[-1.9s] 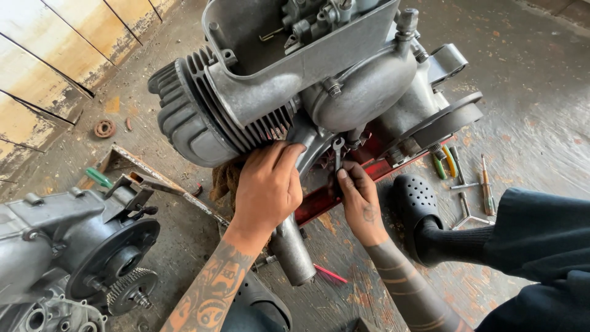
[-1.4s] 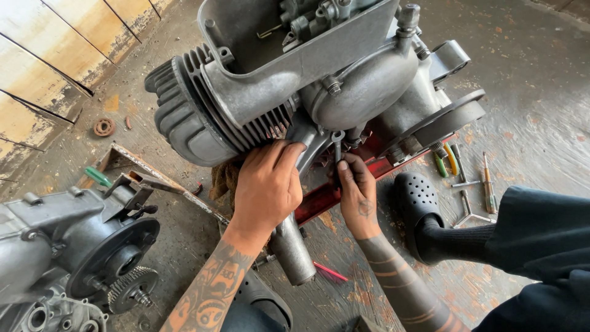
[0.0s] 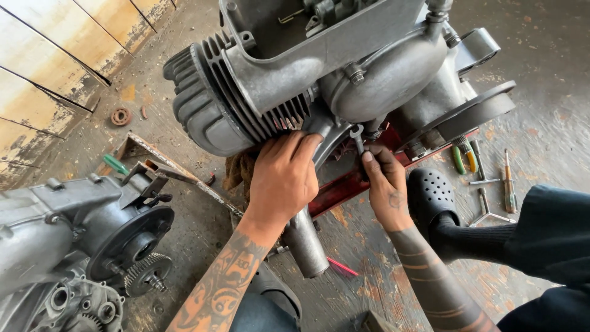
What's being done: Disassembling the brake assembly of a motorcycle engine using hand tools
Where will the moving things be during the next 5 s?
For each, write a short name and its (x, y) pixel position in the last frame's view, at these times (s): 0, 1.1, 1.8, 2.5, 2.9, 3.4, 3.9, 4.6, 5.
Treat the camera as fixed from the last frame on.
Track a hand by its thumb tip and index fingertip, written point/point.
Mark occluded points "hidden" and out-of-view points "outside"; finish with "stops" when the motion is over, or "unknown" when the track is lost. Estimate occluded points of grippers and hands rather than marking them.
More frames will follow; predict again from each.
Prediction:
small metal wrench: (360, 149) (354, 161) (364, 149) (365, 146) (350, 165) (365, 154) (366, 146) (341, 162) (358, 152)
left hand: (304, 149)/(324, 134) (309, 148)/(321, 144) (304, 149)/(319, 145) (306, 148)/(321, 145) (304, 147)/(322, 139) stops
right hand: (366, 154)/(358, 158) (364, 157)/(349, 149) (370, 155)/(364, 154) (367, 152)/(364, 147) (359, 159)/(346, 153) (368, 161)/(361, 160) (370, 153)/(366, 149) (352, 156)/(340, 153) (360, 160)/(355, 159)

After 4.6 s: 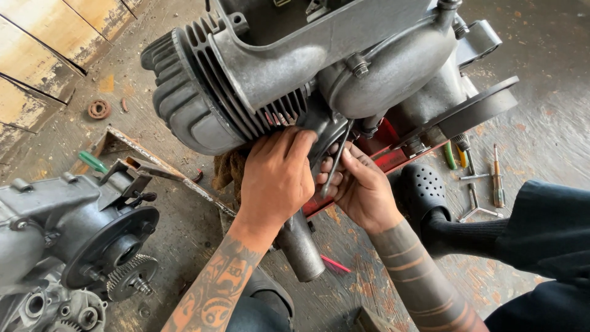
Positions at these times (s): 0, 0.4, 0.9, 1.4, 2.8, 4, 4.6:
small metal wrench: (336, 159) (354, 148) (358, 140) (363, 140) (345, 154) (350, 140) (348, 136)
right hand: (348, 152)/(335, 149) (355, 155)/(350, 155) (366, 146)/(361, 145) (372, 145)/(367, 144) (353, 155)/(341, 154) (354, 143)/(345, 147) (349, 144)/(343, 146)

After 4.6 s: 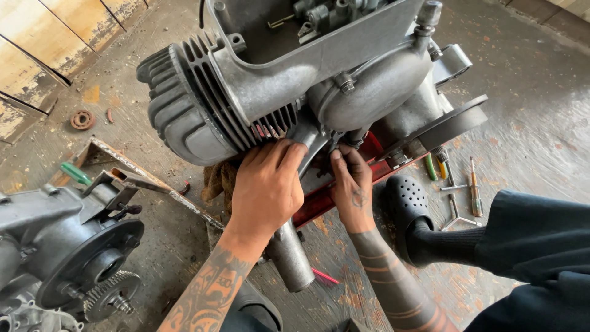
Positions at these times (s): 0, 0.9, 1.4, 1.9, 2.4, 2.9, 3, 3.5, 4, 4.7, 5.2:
small metal wrench: (334, 148) (318, 160) (322, 158) (334, 149) (332, 144) (324, 153) (324, 153) (335, 146) (334, 141) stops
left hand: (289, 155)/(308, 148) (292, 160)/(307, 147) (290, 158)/(304, 143) (292, 156)/(303, 142) (293, 153)/(305, 141) (291, 154)/(303, 142) (292, 154)/(304, 142) stops
right hand: (335, 154)/(329, 157) (312, 168)/(320, 160) (308, 172)/(317, 165) (328, 163)/(339, 153) (326, 159)/(335, 153) (311, 167)/(318, 164) (313, 171)/(321, 166) (332, 161)/(339, 154) (328, 159)/(339, 151) (329, 154)/(336, 146) (328, 153)/(336, 144)

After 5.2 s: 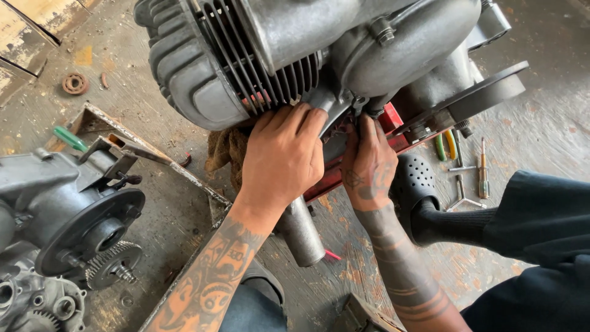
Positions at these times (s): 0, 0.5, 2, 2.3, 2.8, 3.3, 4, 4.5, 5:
small metal wrench: (357, 113) (351, 114) (371, 212) (364, 234) (357, 235) stops
left hand: (311, 124)/(326, 108) (313, 124)/(328, 115) (336, 158)/(345, 140) (351, 208)/(358, 194) outside/(429, 279) outside outside outside outside
right hand: (348, 129)/(356, 120) (342, 135)/(349, 133) (375, 226)/(375, 216) (366, 245)/(364, 235) (381, 240)/(385, 225) (362, 245)/(357, 239) (363, 231)/(361, 224) (355, 229)/(354, 227) outside

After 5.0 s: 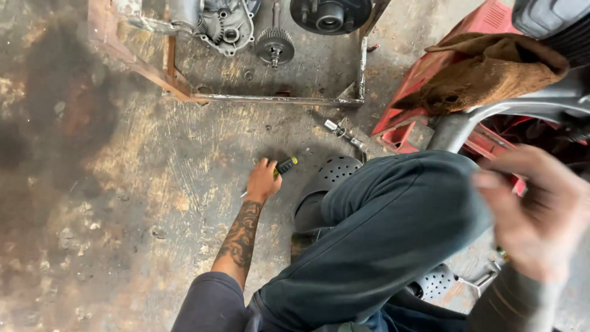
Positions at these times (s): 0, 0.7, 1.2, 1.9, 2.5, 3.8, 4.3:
yellow and black screwdriver: (277, 172) (449, 218) outside outside outside (481, 245) (481, 245)
green and yellow pliers: (537, 253) (537, 253) (537, 253) (537, 253) (537, 253) (537, 253) (511, 249)
left hand: (277, 175)/(274, 163) (304, 158)/(316, 125) outside outside outside (483, 219)/(496, 194) (522, 223)/(541, 202)
right hand: (474, 181)/(483, 166) (509, 250)/(556, 184) (530, 331)/(573, 305) outside (574, 306)/(587, 290) (509, 258)/(530, 268) (496, 254)/(498, 263)

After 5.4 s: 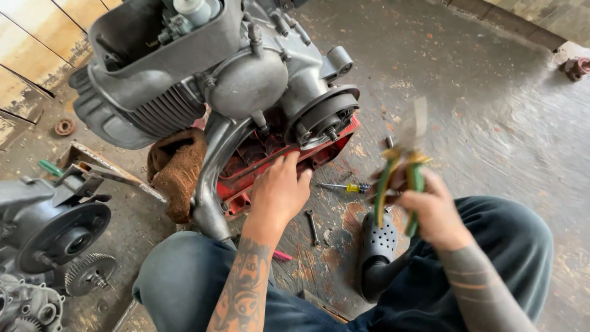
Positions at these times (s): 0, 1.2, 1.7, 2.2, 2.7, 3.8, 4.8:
green and yellow pliers: (406, 166) (342, 177) (341, 173) (346, 170) (344, 172) (336, 196) (347, 211)
left hand: (308, 176)/(296, 157) (333, 162)/(322, 165) (327, 165)/(318, 164) (334, 160)/(326, 156) (333, 163)/(324, 160) (284, 144)/(300, 148) (267, 163)/(274, 152)
right hand: (392, 206)/(387, 184) (348, 204)/(350, 204) (348, 205)/(351, 204) (354, 198)/(359, 197) (349, 196)/(349, 199) (339, 217)/(344, 217) (364, 237)/(358, 237)

